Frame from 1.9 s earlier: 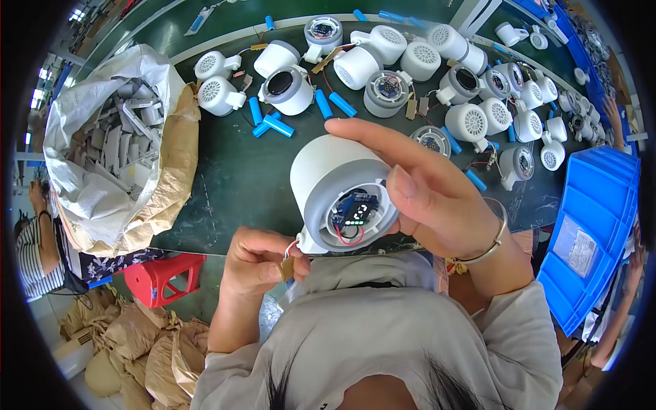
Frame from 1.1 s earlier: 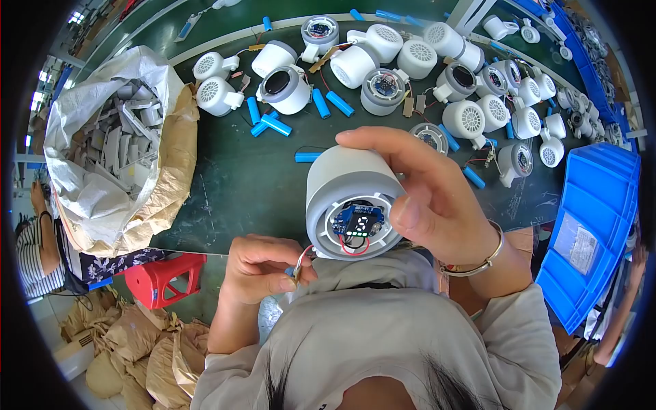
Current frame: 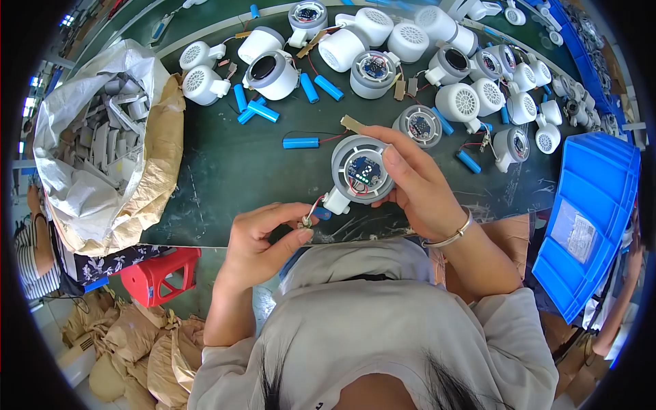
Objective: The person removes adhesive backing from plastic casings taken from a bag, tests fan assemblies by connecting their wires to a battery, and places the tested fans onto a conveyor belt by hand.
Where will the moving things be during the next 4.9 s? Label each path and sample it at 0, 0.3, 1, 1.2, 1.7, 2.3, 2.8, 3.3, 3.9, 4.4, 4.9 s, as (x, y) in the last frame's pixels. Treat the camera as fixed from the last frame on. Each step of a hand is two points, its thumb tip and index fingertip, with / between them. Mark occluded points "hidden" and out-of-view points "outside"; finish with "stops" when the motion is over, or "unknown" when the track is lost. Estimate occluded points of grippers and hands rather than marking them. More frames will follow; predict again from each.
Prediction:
white fan head with wired battery: (363, 169) (366, 172) (365, 171) (365, 172) (385, 176) (385, 143) stops
white plastic handle casing: hidden hidden hidden hidden hidden hidden (72, 129) (232, 203) (247, 182) (244, 166) (247, 192)
white plastic handle casing: hidden hidden hidden hidden hidden hidden hidden (273, 178) (280, 179) (278, 161) (259, 185)
left hand: (308, 233)/(311, 210) (314, 238)/(317, 214) (310, 237)/(314, 209) (309, 237)/(313, 209) (347, 208)/(347, 191) (85, 165)/(80, 156) (72, 137)/(67, 134) (219, 210)/(204, 193) (263, 209)/(237, 195) (294, 217)/(264, 152) (265, 236)/(225, 166)
right hand: (386, 148)/(362, 135) (390, 153)/(366, 136) (391, 155)/(365, 136) (390, 154)/(366, 136) (396, 170)/(392, 146) (355, 146)/(343, 98) (135, 114)/(136, 98) (281, 147)/(271, 151) (305, 212)/(300, 200) (297, 200)/(299, 192) (270, 194)/(258, 192)

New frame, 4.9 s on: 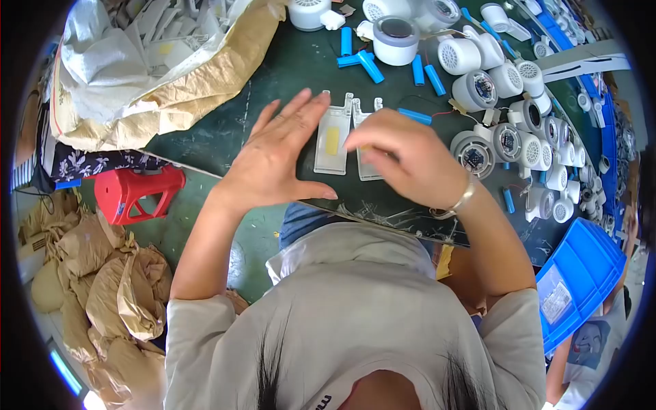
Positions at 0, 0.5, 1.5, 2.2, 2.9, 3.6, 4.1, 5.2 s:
white fan head with wired battery: (473, 155) (473, 155) (473, 155) (548, 162) (452, 81) outside outside outside
white fan head with wired battery: hidden hidden hidden hidden hidden hidden outside (459, 216)
white plastic handle casing: (332, 138) (328, 116) (335, 126) stops
white plastic handle casing: (368, 138) (368, 138) (391, 138) (420, 153) (390, 150) outside hidden hidden
left hand: (327, 194)/(326, 99) (327, 173)/(329, 106) (434, 168)/(436, 154) (409, 230)/(421, 202) (387, 137)/(374, 133) outside outside (407, 225)/(415, 201)
right hand: (373, 153)/(366, 145) (338, 156)/(337, 146) (494, 198)/(505, 168) (528, 187)/(572, 133) (477, 107)/(484, 58) outside outside (467, 179)/(443, 189)

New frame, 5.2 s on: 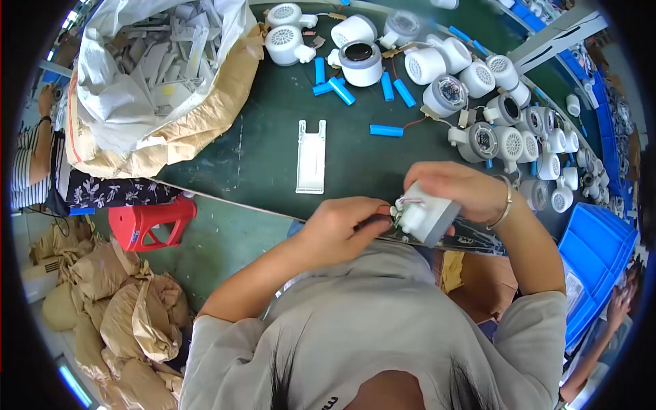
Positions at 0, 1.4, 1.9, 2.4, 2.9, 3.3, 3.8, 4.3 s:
white fan head with wired battery: (428, 213) (383, 115) (390, 117) (391, 127) (419, 185) (440, 155) outside outside
white plastic handle casing: (311, 158) (314, 157) (315, 162) (324, 164) (325, 164) (343, 135) outside outside
left hand: (382, 228)/(387, 205) (314, 164)/(309, 147) (329, 150)/(328, 128) (335, 159)/(334, 138) (334, 202)/(334, 166) (349, 173)/(350, 130) outside outside
right hand: (425, 176)/(410, 191) (388, 131)/(375, 93) (392, 128)/(382, 91) (402, 158)/(389, 88) (438, 247)/(436, 101) (472, 221)/(471, 67) outside outside

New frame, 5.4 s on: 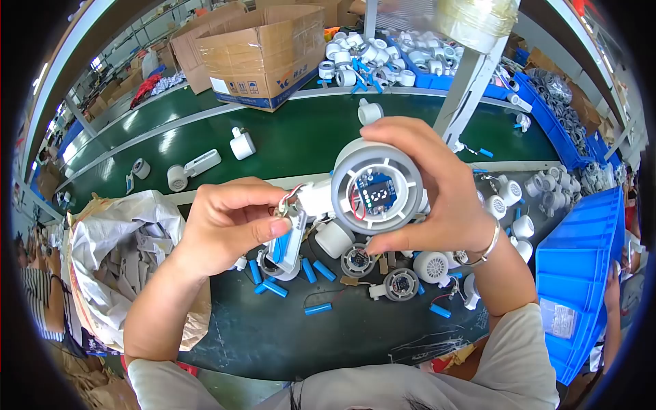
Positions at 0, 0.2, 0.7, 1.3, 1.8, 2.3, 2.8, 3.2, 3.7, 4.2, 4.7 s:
white fan head with wired battery: (375, 187) (375, 200) (365, 183) (330, 125) (317, 130) (296, 127) stops
white fan head with wired battery: (242, 145) (242, 145) (242, 145) (224, 148) (219, 149) (228, 154) (303, 229) (293, 231) stops
white plastic handle casing: (286, 241) (289, 255) (280, 217) (267, 163) (255, 146) stops
white plastic handle casing: hidden hidden hidden hidden hidden hidden hidden hidden (96, 329) (279, 351) (312, 362)
white plastic handle casing: hidden hidden hidden hidden hidden hidden hidden hidden (143, 244) (319, 356) (324, 365)
left hand: (283, 232)/(294, 195) (278, 252)/(286, 214) (269, 206)/(277, 178) (275, 137)/(276, 132) (222, 161)/(217, 135) (215, 182)/(239, 120) (186, 256)/(178, 238) (170, 275)/(153, 260) (113, 336)/(101, 306) (295, 339)/(268, 323) (170, 321)/(162, 311)
right hand: (369, 249)/(368, 136) (374, 276)/(375, 156) (352, 232)/(347, 128) (312, 147)/(313, 101) (294, 127)/(308, 115) (264, 181)/(264, 90) (292, 249)/(303, 214) (242, 253)/(242, 224) (160, 258)/(160, 238) (327, 355)/(338, 340) (374, 354)/(376, 341)

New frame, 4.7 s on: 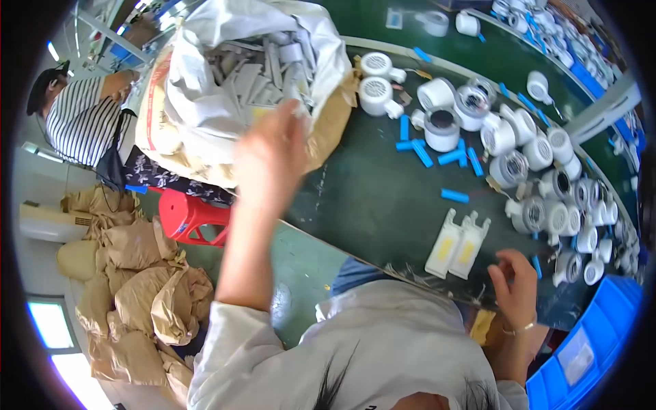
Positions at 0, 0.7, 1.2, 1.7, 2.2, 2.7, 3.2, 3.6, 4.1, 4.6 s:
white plastic handle casing: hidden (292, 87) (381, 214) (394, 223) (426, 237) (423, 227) stops
white plastic handle casing: hidden hidden (401, 210) (410, 186) (405, 193) (405, 193) (400, 199) (385, 193) (394, 201) (397, 201)
white plastic handle casing: hidden hidden (285, 103) (373, 201) (367, 220) (367, 220) (366, 223) (349, 222) (359, 209) (374, 229)
white plastic handle casing: hidden hidden (282, 97) (364, 181) (352, 214) (344, 181) (367, 172) stops
left hand: (303, 120)/(297, 105) (269, 144)/(283, 134) (271, 101)/(270, 78) (366, 184)/(353, 179) (349, 231)/(354, 193) (349, 201)/(334, 179) (355, 240)/(368, 209) (341, 237)/(345, 214) (364, 220)/(352, 206) (353, 238)/(376, 210)
right hand: (490, 272)/(500, 258) (298, 103)/(300, 78) (413, 203)/(402, 195) (412, 213)/(393, 200) (450, 231)/(437, 219) (430, 228)/(430, 224) (416, 187)/(404, 181) (393, 186)/(396, 178) (414, 194)/(421, 191) (417, 259)/(424, 237)

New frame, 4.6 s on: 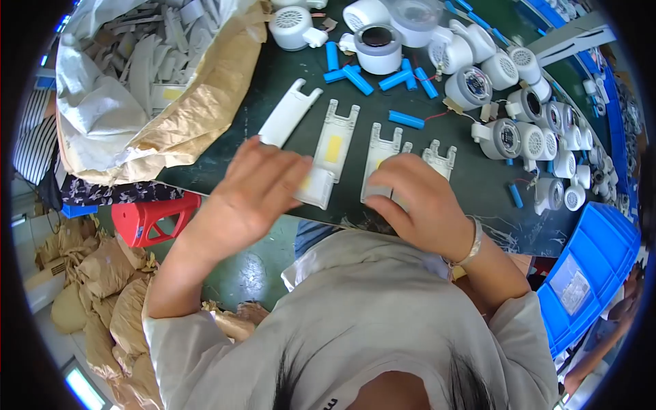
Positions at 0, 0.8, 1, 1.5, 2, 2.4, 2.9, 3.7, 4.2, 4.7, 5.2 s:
white plastic handle casing: (311, 186) (465, 200) (463, 208) stops
white plastic handle casing: (288, 115) (289, 121) (302, 146) (298, 148) (306, 140) stops
left hand: (287, 203)/(305, 162) (277, 148)/(276, 136) (282, 165)/(268, 149) (299, 184)/(296, 110) (302, 184)/(292, 97) (323, 183)/(338, 113) (327, 186)/(338, 110) outside outside outside outside
right hand: (373, 214)/(377, 184) (469, 231)/(474, 216) (477, 220)/(482, 204) (321, 161)/(321, 155) (345, 144)/(349, 135) (352, 161)/(349, 159) (359, 125)/(354, 110) (523, 111)/(516, 122) (513, 167)/(513, 155) (514, 164)/(513, 152) (515, 195)/(515, 185)

